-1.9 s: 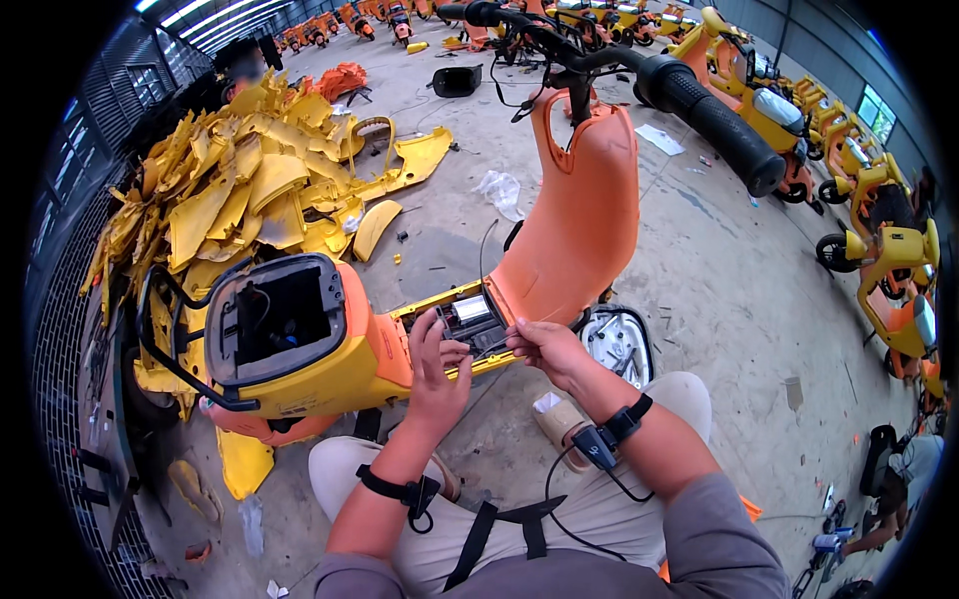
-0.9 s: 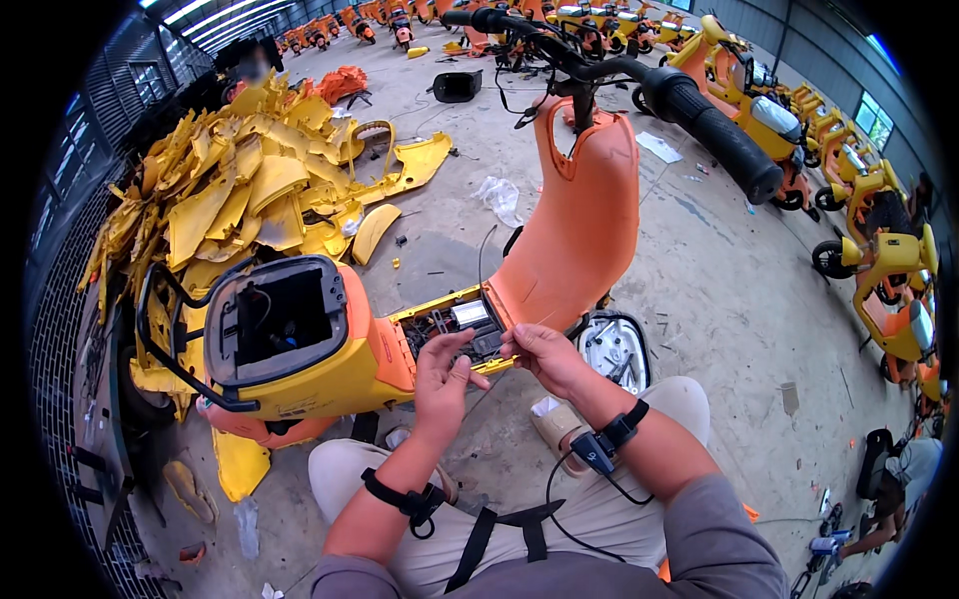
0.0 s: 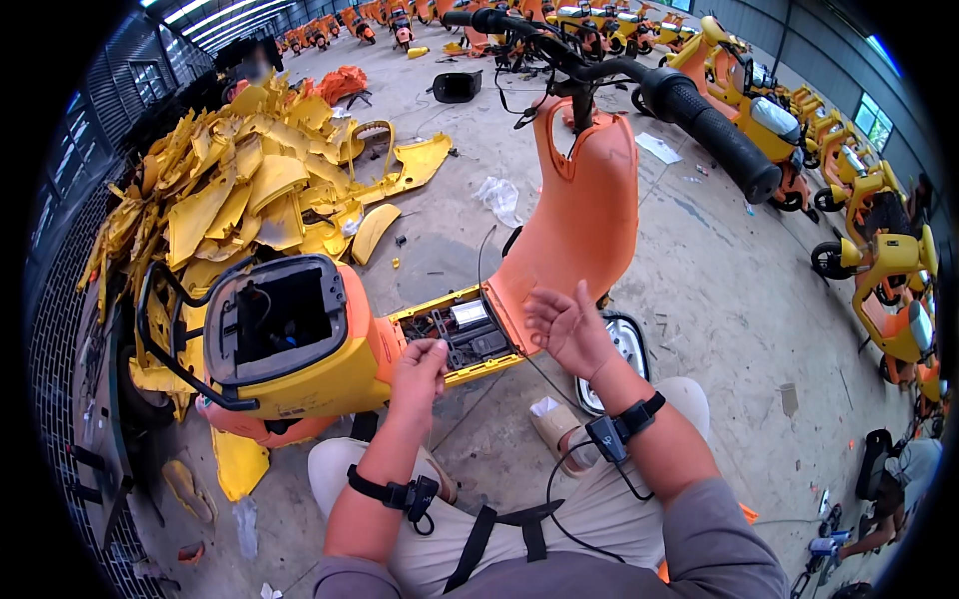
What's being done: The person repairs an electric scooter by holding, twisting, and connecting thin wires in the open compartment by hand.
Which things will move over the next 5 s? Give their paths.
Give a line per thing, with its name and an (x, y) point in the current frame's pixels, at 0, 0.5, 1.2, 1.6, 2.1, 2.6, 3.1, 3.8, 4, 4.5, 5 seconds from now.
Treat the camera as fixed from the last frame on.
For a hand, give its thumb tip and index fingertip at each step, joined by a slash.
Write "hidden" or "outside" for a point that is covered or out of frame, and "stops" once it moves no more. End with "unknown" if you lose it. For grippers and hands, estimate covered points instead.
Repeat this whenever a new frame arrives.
thin silver metal wire: (485, 332) (497, 318) (510, 314) (510, 305) (499, 332) (471, 351) (471, 357) (483, 358) (482, 353) (485, 365) (482, 362)
left hand: (445, 343)/(446, 351) (429, 341)/(431, 346) (405, 336)/(406, 343) (394, 325)/(405, 331) (430, 345)/(432, 340) (468, 350)/(466, 339) (451, 355)/(463, 345) (479, 374)/(478, 353) (472, 372)/(472, 361) (471, 374)/(483, 379) (471, 376)/(484, 384)
right hand: (582, 282)/(531, 298) (624, 268)/(584, 264) (660, 257)/(645, 251) (632, 276)/(622, 280) (575, 341)/(610, 349) (479, 354)/(477, 356) (485, 359)/(480, 360) (494, 351)/(490, 357) (500, 341)/(494, 344) (493, 355)/(484, 350) (487, 368)/(479, 360)

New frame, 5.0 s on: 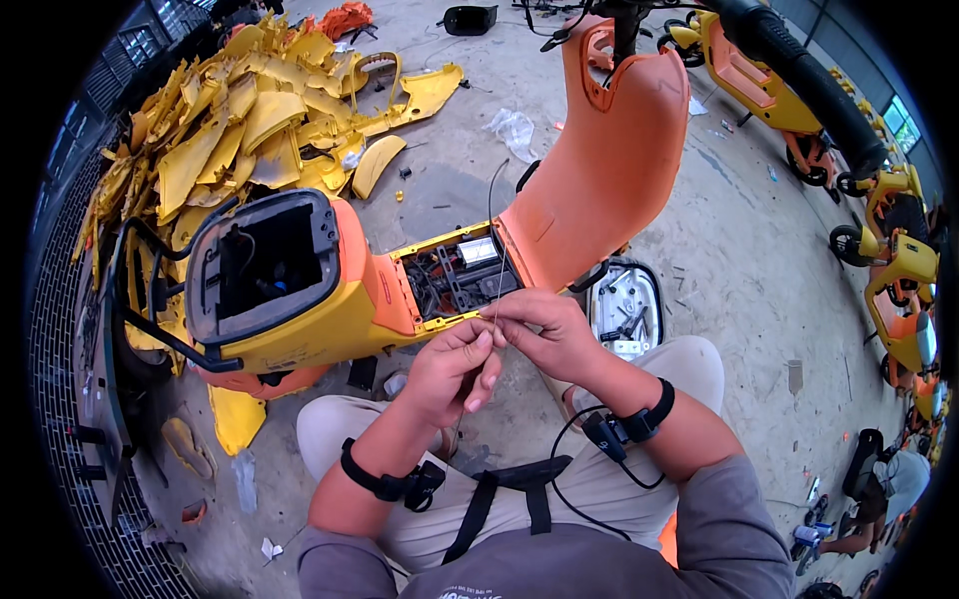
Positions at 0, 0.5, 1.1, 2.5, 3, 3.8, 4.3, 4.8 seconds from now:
thin silver metal wire: (496, 314) (496, 306) (488, 315) (440, 256) (405, 309) (396, 281) (402, 322) (401, 284)
left hand: (483, 331)/(497, 341) (479, 322)/(476, 316) (481, 328)/(487, 337) (429, 273)/(423, 264) (350, 267)/(367, 258) (289, 271)/(289, 265) (287, 278)/(289, 267) (287, 287)/(291, 277)
right hand: (502, 323)/(492, 312) (508, 317)/(507, 311) (495, 320)/(488, 320) (457, 252)/(453, 252) (484, 358)/(484, 356) (498, 299)/(501, 303) (503, 350)/(504, 349) (514, 289)/(519, 289)

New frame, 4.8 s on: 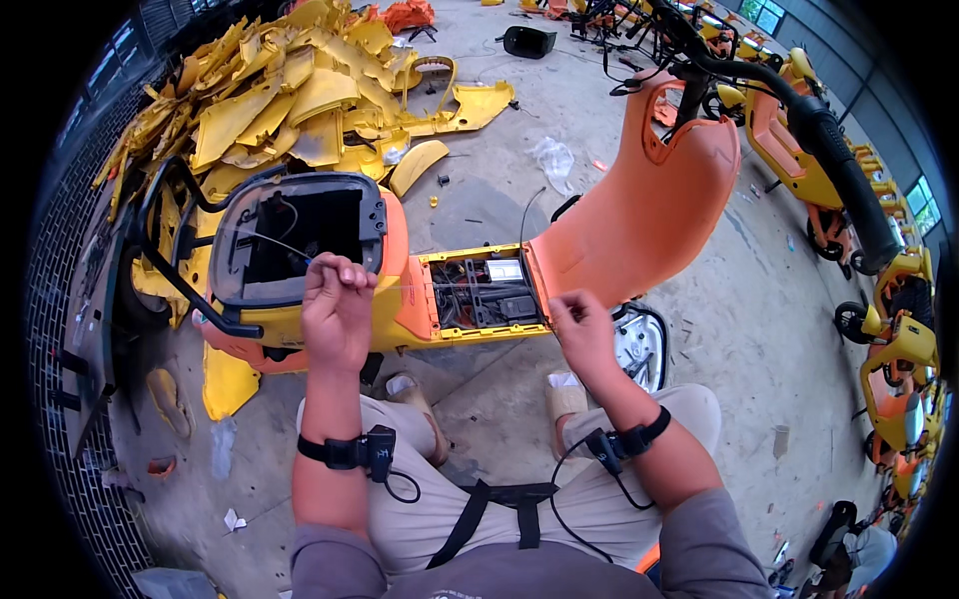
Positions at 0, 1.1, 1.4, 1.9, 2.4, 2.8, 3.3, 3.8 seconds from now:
thin silver metal wire: (442, 288) (431, 318) (439, 321) (438, 320) (499, 317) (508, 348) (487, 351) (494, 372)
left hand: (332, 266)/(339, 257) (301, 275)/(309, 272) (314, 291)/(329, 290) (308, 286)/(315, 263) (442, 314)/(443, 255) (498, 342)/(494, 326) (479, 355)/(479, 344) (489, 374)/(487, 365)
right hand: (543, 313)/(547, 314) (553, 310)/(550, 307) (552, 320)/(551, 320) (552, 318)/(558, 309) (554, 339)/(555, 323) (520, 363)/(522, 350) (527, 357)/(526, 346) (560, 343)/(553, 333)

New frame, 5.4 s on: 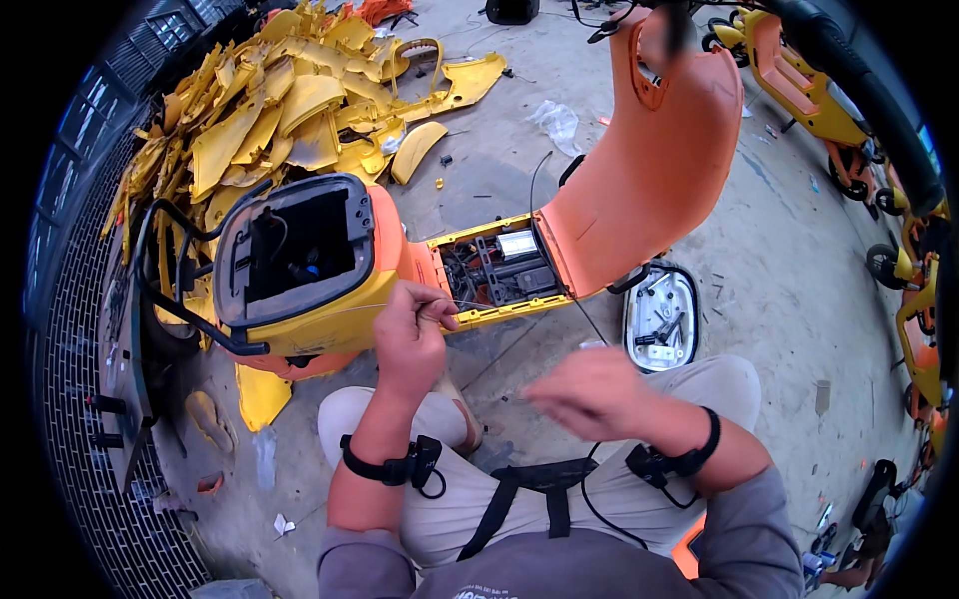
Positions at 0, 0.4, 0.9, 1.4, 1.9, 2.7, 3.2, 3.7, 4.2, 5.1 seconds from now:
thin silver metal wire: (462, 329) (516, 308) (505, 301) (512, 326) (524, 347) (530, 329) (523, 333) (514, 324) (532, 329) (555, 332)
left hand: (435, 301)/(437, 303) (454, 305)/(453, 307) (435, 288)/(437, 296) (477, 314)/(475, 319) (510, 343)/(505, 349) (522, 335)/(527, 337) (513, 337)/(514, 339) (505, 323)/(502, 326) (509, 329)/(505, 331) (513, 368)/(509, 366)
right hand: (546, 405)/(538, 392) (625, 272)/(625, 267) (573, 375)/(570, 368) (578, 296)/(578, 292) (543, 354)/(532, 348) (540, 331)/(528, 327) (534, 338)/(524, 334) (539, 340)/(510, 347) (572, 340)/(569, 334) (646, 264)/(645, 261)

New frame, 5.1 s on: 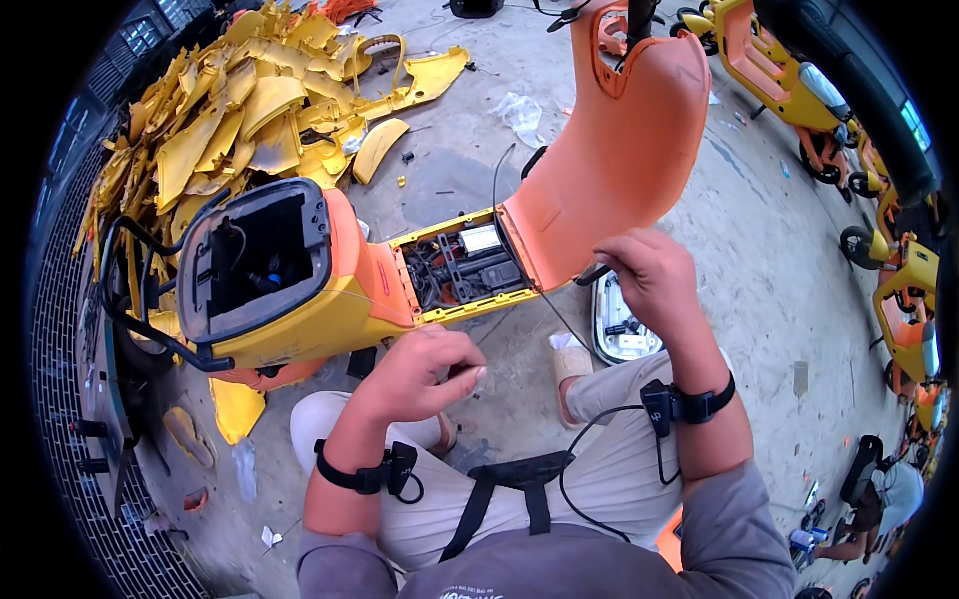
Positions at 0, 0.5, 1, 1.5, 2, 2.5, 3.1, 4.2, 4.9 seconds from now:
thin silver metal wire: (517, 332) (492, 352) (500, 326) (490, 316) (487, 306) (478, 330) (474, 333) (464, 343) hidden
left hand: (476, 371)/(472, 370) (458, 359)/(455, 361) (457, 318)/(466, 321) (452, 302)/(456, 307) (464, 314)/(470, 319) (468, 329)/(474, 336) (464, 325)/(462, 324) (443, 341)/(446, 342) (443, 284)/(439, 276)
right hand: (610, 257)/(609, 255) (548, 332)/(549, 328) (535, 343)/(533, 337) (526, 356)/(518, 328) (509, 326)/(523, 273) (485, 340)/(476, 320) (489, 333)/(478, 340) (486, 357)/(482, 346) (489, 297)/(484, 292)

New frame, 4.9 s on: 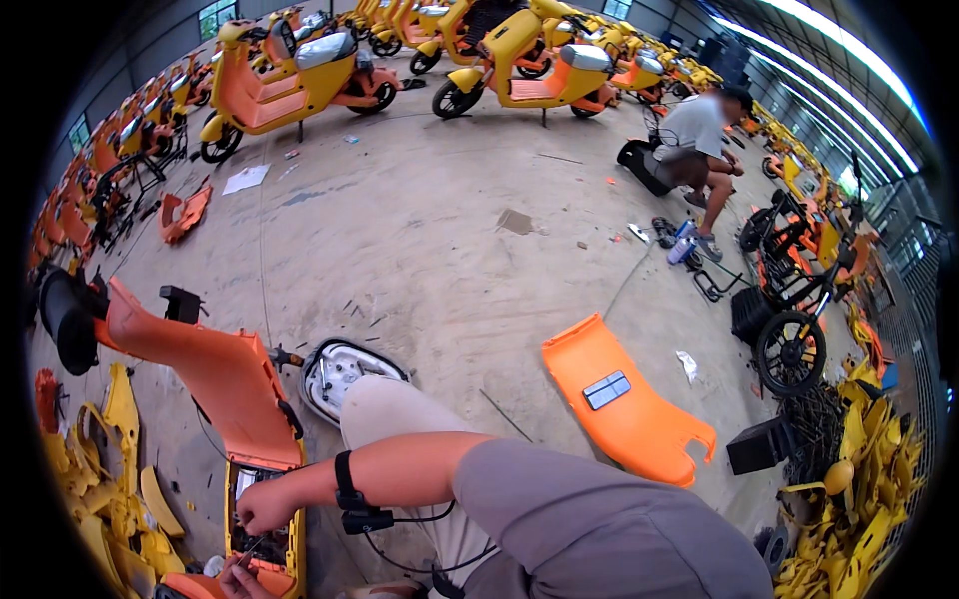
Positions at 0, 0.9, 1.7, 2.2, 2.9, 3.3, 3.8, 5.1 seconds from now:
thin silver metal wire: hidden hidden hidden (225, 513) (246, 520) (253, 506) (245, 500) (232, 481)
left hand: (233, 568)/(232, 562) (232, 564)/(233, 560) (218, 576)/(219, 570) (225, 594)/(228, 593) outside outside outside outside
right hand: (257, 538)/(257, 536) (258, 563)/(245, 572) (197, 472)/(205, 492) (227, 369)/(229, 389) (246, 322)/(244, 337) (289, 330)/(273, 321) (309, 313)/(298, 316) (408, 250)/(391, 256)

